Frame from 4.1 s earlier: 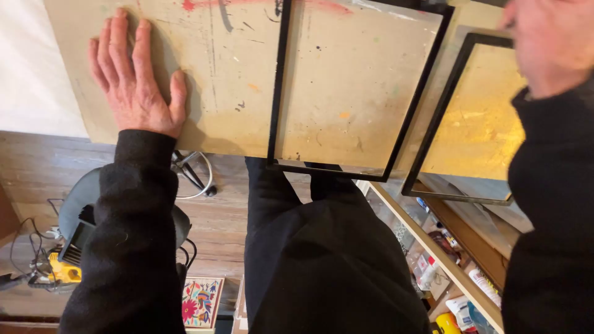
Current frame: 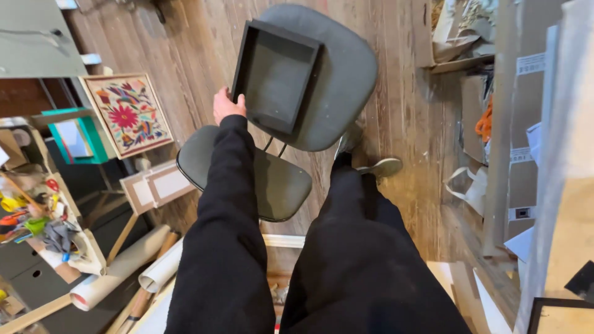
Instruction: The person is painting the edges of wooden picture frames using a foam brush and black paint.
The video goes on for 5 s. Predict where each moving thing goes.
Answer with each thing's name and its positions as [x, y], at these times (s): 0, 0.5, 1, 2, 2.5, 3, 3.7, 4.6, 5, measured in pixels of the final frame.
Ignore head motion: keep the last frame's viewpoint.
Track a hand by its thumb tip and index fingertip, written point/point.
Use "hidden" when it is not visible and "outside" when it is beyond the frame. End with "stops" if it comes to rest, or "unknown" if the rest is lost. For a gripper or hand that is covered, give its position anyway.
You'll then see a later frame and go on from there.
black-edged wooden picture frame: [278, 76] [299, 86] [292, 80] outside outside outside outside outside outside
left hand: [244, 98]/[231, 91] [258, 110]/[253, 104] [253, 105]/[248, 100] outside outside outside outside outside outside

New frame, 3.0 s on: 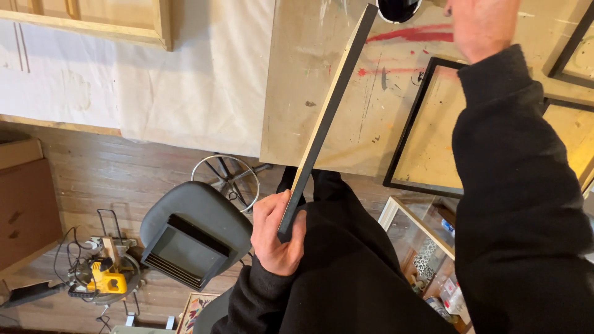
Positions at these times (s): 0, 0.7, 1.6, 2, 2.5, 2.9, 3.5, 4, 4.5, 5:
black-edged wooden picture frame: [326, 122] [327, 114] [313, 133] [314, 138] [315, 140] [317, 136] [319, 129] stops
foam brush with wooden handle: [417, 5] [423, 16] [333, 143] [323, 145] [322, 150] [339, 123] [359, 104] [350, 81] stops
left hand: [300, 213]/[285, 192] [295, 212]/[286, 198] [291, 210]/[279, 201] [290, 209]/[279, 200] [289, 211]/[281, 201] [289, 210]/[280, 201] [287, 210]/[281, 199] [287, 212]/[282, 197] [289, 209]/[282, 195] [286, 207]/[281, 191]
right hand: outside/[450, 9] [467, 6]/[456, 27] [324, 148]/[327, 141] [316, 152]/[322, 144] [315, 149]/[317, 142] [340, 122]/[341, 125] [357, 102]/[362, 100] [346, 89]/[348, 83] [339, 96]/[341, 87] [346, 94]/[346, 87]

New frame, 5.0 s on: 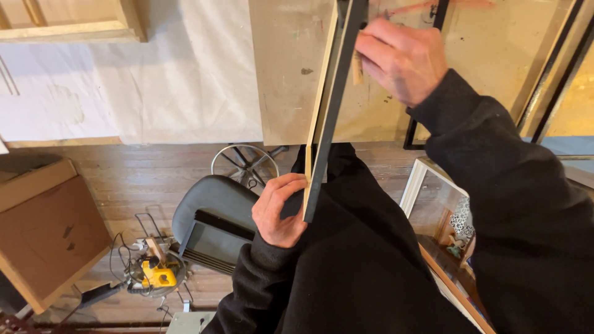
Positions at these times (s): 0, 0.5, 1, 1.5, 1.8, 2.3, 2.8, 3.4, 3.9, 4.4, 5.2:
black-edged wooden picture frame: [329, 102] [323, 108] [323, 108] [325, 110] [336, 106] [360, 154] [341, 150] [341, 140] [341, 135] [342, 133] [345, 129]
foam brush with wooden handle: [356, 39] [357, 52] [352, 75] [345, 103] [356, 160] [438, 106] [362, 116] [363, 91] [359, 113] [376, 54] [348, 77]
left hand: [311, 194]/[302, 178] [309, 193]/[302, 176] [306, 189]/[302, 176] [304, 184]/[304, 175] [308, 186]/[310, 178] [332, 184]/[339, 143] [344, 147]/[351, 109] [348, 140]/[353, 97] [345, 141]/[349, 100] [344, 140]/[347, 102] [343, 141]/[345, 97]
right hand: [360, 57]/[358, 49] [359, 71]/[351, 59] [355, 96]/[347, 85] [353, 113]/[342, 103] [359, 166]/[352, 154] [436, 117]/[436, 102] [351, 122]/[354, 115] [350, 104]/[359, 102] [344, 116]/[352, 113] [372, 58]/[379, 64] [350, 90]/[348, 76]

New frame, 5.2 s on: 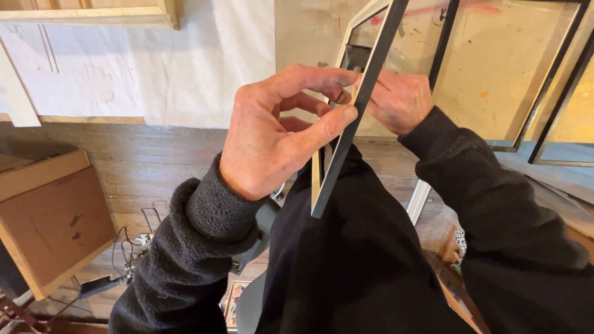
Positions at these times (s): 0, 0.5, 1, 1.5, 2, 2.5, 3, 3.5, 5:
black-edged wooden picture frame: [350, 104] [353, 106] [350, 108] [348, 110] [344, 112] [349, 111] [358, 117] [359, 110] [337, 117]
foam brush with wooden handle: [357, 74] [360, 70] [362, 70] [364, 71] [360, 84] [443, 103] [470, 47] [469, 51] [349, 120]
left hand: [347, 115]/[351, 74] [349, 116]/[352, 76] [349, 116]/[350, 77] [349, 119]/[349, 79] [346, 118]/[347, 78] [351, 116]/[351, 76] [346, 127]/[340, 113] [317, 172]/[318, 161] [332, 132]/[335, 113]
right hand: [359, 88]/[357, 73] [360, 87]/[359, 74] [358, 92]/[356, 79] [365, 98]/[358, 82] [357, 112]/[352, 100] [436, 117]/[435, 99] [402, 61]/[465, 3] [405, 67]/[461, 10] [341, 132]/[344, 124]

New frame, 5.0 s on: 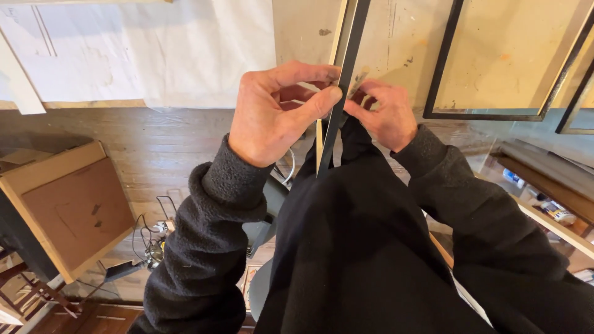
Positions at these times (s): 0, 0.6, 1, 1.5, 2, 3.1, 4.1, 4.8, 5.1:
black-edged wooden picture frame: [338, 79] [336, 71] [337, 65] [336, 60] [339, 52] [341, 50] [341, 55] [338, 58] [339, 61]
foam brush with wooden handle: [353, 91] [353, 78] [365, 57] [362, 47] [365, 32] [360, 21] [362, 21] [356, 63] [356, 64]
left hand: [333, 95]/[336, 75] [329, 95]/[332, 73] [329, 96]/[332, 74] [329, 93]/[332, 73] [328, 92]/[330, 72] [330, 92]/[329, 64] stops
right hand: [344, 104]/[348, 96] [348, 89]/[349, 84] [361, 53]/[362, 48] [362, 47]/[364, 42] [370, 24]/[372, 17] [369, 30]/[361, 16] [370, 36]/[361, 27] [367, 73]/[356, 70] [370, 76]/[357, 68]

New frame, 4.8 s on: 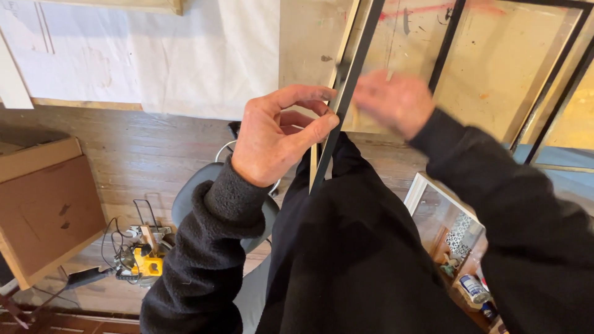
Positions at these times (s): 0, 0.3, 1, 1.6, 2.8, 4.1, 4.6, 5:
black-edged wooden picture frame: [343, 91] [344, 93] [350, 90] [349, 98] [353, 104] [331, 84] [333, 79] [334, 78]
foam brush with wooden handle: [355, 91] [355, 91] [474, 69] [379, 56] [396, 90] [373, 28] [379, 34] [364, 24]
left hand: [332, 121]/[333, 96] [332, 122]/[334, 97] [339, 119]/[334, 108] [311, 164]/[313, 152] [344, 126]/[351, 102] [330, 98]/[333, 72] stops
right hand: [366, 101]/[355, 98] [368, 104]/[356, 95] [452, 87]/[480, 66] [350, 93]/[376, 62] [389, 93]/[387, 90] [368, 38]/[370, 40] [377, 28]/[381, 26] [342, 52]/[350, 41]

